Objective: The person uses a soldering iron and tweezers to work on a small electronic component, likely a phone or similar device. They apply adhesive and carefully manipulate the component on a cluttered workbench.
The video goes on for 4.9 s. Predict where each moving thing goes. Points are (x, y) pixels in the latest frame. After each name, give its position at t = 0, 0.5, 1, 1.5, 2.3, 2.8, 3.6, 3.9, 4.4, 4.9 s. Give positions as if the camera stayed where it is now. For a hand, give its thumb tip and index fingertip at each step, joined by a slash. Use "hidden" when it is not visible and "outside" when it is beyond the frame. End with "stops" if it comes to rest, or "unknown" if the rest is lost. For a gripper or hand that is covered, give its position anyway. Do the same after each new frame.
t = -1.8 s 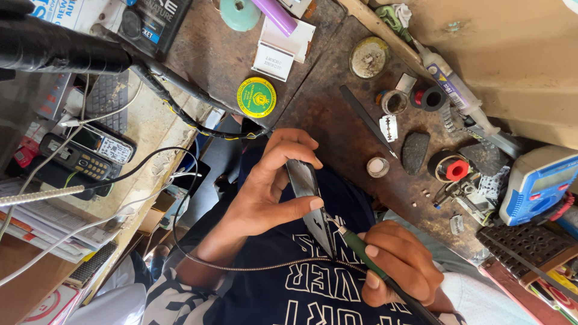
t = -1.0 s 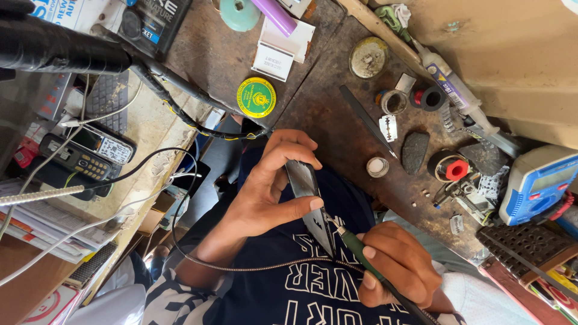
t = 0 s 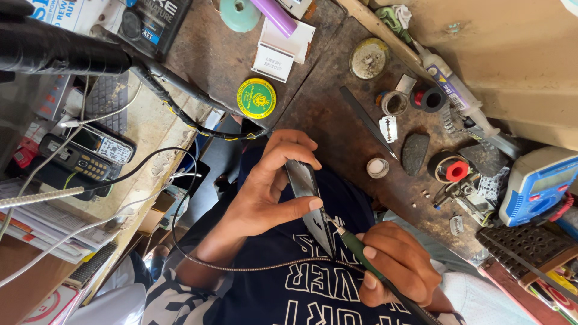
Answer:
green-handled soldering iron: (372, 265) (377, 265) (392, 246) (395, 237) (393, 253) (374, 262) (370, 266) stops
left hand: (319, 206)/(317, 168) (319, 206)/(317, 168) (316, 208)/(315, 170) (315, 208)/(315, 171) (308, 210)/(307, 167) (309, 212)/(303, 171) (312, 213)/(307, 173) stops
right hand: (365, 266)/(375, 248) (369, 264)/(377, 245) (387, 251)/(383, 231) (389, 244)/(383, 223) (387, 255)/(385, 236) (364, 265)/(369, 246) stops

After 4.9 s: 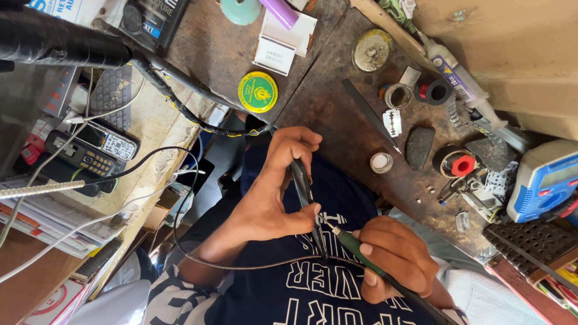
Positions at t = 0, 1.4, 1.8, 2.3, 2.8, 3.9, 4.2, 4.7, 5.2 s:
green-handled soldering iron: (373, 263) (375, 260) (406, 271) (424, 239) (416, 237) hidden hidden hidden hidden
disassembled smartphone frame: (310, 209) (311, 210) (310, 208) (311, 202) (310, 204) (263, 187) (205, 274) outside outside
left hand: (317, 211)/(310, 173) (318, 211)/(310, 174) (315, 209)/(309, 171) (313, 191)/(304, 152) (305, 186)/(300, 146) (270, 177)/(252, 128) (186, 271)/(167, 225) outside/(19, 322) outside
right hand: (365, 265)/(371, 245) (368, 262)/(371, 241) (412, 281)/(415, 260) (427, 253)/(427, 227) (428, 260)/(419, 224) unknown

